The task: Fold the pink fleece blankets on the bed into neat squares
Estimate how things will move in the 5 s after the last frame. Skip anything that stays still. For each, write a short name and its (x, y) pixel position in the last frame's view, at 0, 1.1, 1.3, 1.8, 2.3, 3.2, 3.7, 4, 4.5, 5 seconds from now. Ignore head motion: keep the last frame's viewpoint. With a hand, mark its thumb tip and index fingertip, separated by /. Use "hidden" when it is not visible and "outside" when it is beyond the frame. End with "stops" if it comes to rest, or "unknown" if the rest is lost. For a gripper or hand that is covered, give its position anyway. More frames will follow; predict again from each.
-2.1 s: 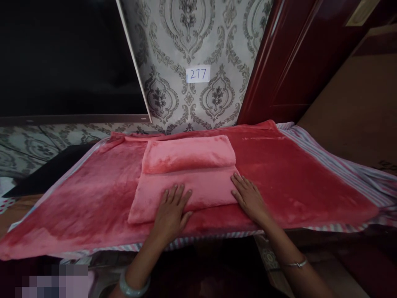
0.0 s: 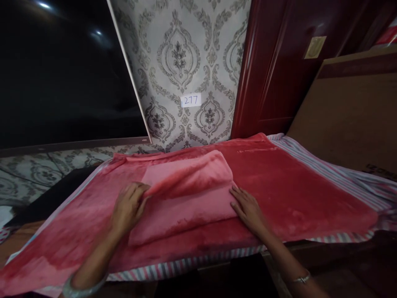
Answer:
light pink fleece blanket: (184, 190) (191, 190) (192, 189) (192, 191) (189, 192) stops
left hand: (147, 194)/(151, 189) (148, 221)/(143, 202) (143, 216)/(142, 203) (147, 220)/(145, 207) (144, 214)/(140, 202) (179, 204)/(183, 191) (188, 212)/(194, 195) (189, 212)/(194, 195) (185, 208)/(186, 189) (188, 180)/(193, 174)
right hand: (232, 202)/(229, 191) (236, 186)/(234, 179) (239, 186)/(235, 173) (239, 189)/(237, 182) (236, 189)/(236, 179) (202, 192)/(194, 185) (204, 170)/(201, 162) (205, 168)/(204, 161) (184, 197)/(177, 192) (183, 208)/(173, 199)

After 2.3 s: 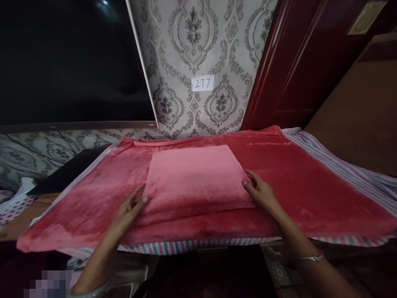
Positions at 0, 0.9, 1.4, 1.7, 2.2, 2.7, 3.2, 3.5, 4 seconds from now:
left hand: (149, 196)/(145, 184) (183, 190)/(188, 178) (191, 198)/(198, 183) (192, 198)/(198, 183) (189, 194)/(190, 177) (193, 168)/(198, 162) (175, 157)/(175, 153) (162, 159)/(160, 153) (173, 198)/(172, 181)
right hand: (242, 181)/(242, 171) (207, 181)/(199, 173) (210, 159)/(208, 151) (211, 157)/(210, 150) (188, 184)/(181, 178) (187, 194)/(178, 185) stops

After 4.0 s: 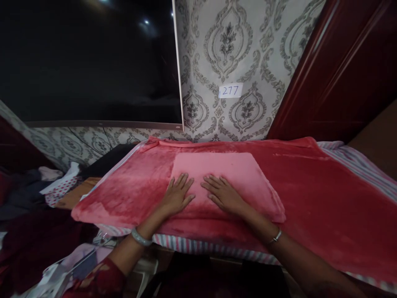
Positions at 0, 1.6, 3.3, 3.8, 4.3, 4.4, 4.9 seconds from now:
right hand: (208, 195)/(201, 185) (252, 196)/(246, 187) (251, 195)/(245, 187) (252, 192)/(244, 185) (269, 192)/(262, 183) (276, 195)/(269, 187) (275, 204)/(274, 198)

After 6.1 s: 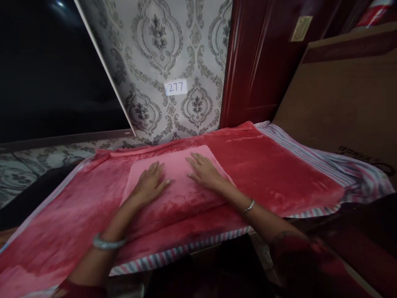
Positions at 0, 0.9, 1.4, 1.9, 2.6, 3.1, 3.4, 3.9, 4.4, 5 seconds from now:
left hand: (169, 182)/(163, 167) (175, 187)/(170, 172) unknown
right hand: (190, 175)/(187, 160) (201, 161)/(201, 153) (187, 163)/(189, 155) (188, 164)/(189, 155) (189, 165)/(189, 157) (189, 164)/(189, 156) (188, 163)/(189, 156) (175, 167)/(171, 160) (201, 155)/(202, 150) (183, 172)/(182, 160)

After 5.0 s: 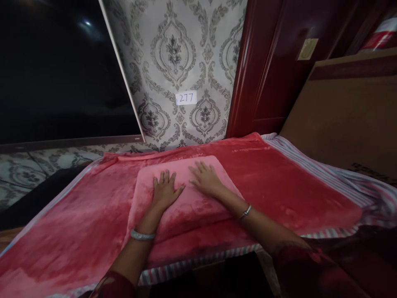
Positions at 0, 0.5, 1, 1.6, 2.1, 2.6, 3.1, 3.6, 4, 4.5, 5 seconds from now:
right hand: (190, 179)/(190, 167) (212, 180)/(214, 169) (246, 184)/(240, 181) (193, 189)/(188, 190) (184, 195)/(181, 198) (185, 203)/(178, 203) (185, 204)/(178, 203) (184, 203)/(179, 202) (183, 197)/(179, 199) (160, 188)/(155, 179) (161, 175)/(161, 168)

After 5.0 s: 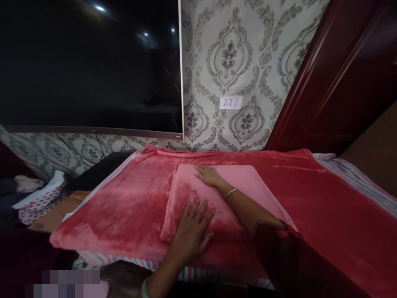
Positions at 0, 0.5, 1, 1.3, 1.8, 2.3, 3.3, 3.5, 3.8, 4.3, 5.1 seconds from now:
left hand: (209, 233)/(215, 212) (192, 234)/(198, 217) (192, 236)/(195, 219) (193, 236)/(195, 219) (190, 234)/(194, 218) (234, 238)/(239, 219) (240, 241)/(243, 220) (238, 238)/(243, 219) (236, 234)/(244, 216) (277, 250)/(277, 225) (280, 254)/(279, 226)
right hand: (195, 173)/(194, 166) (187, 197)/(179, 189) (178, 179)/(175, 173) (178, 172)/(177, 169) (187, 174)/(184, 164) (220, 198)/(212, 187) (219, 172)/(216, 165) (221, 170)/(217, 163) (234, 181)/(228, 172) (238, 181)/(233, 171) (242, 169)/(240, 164)

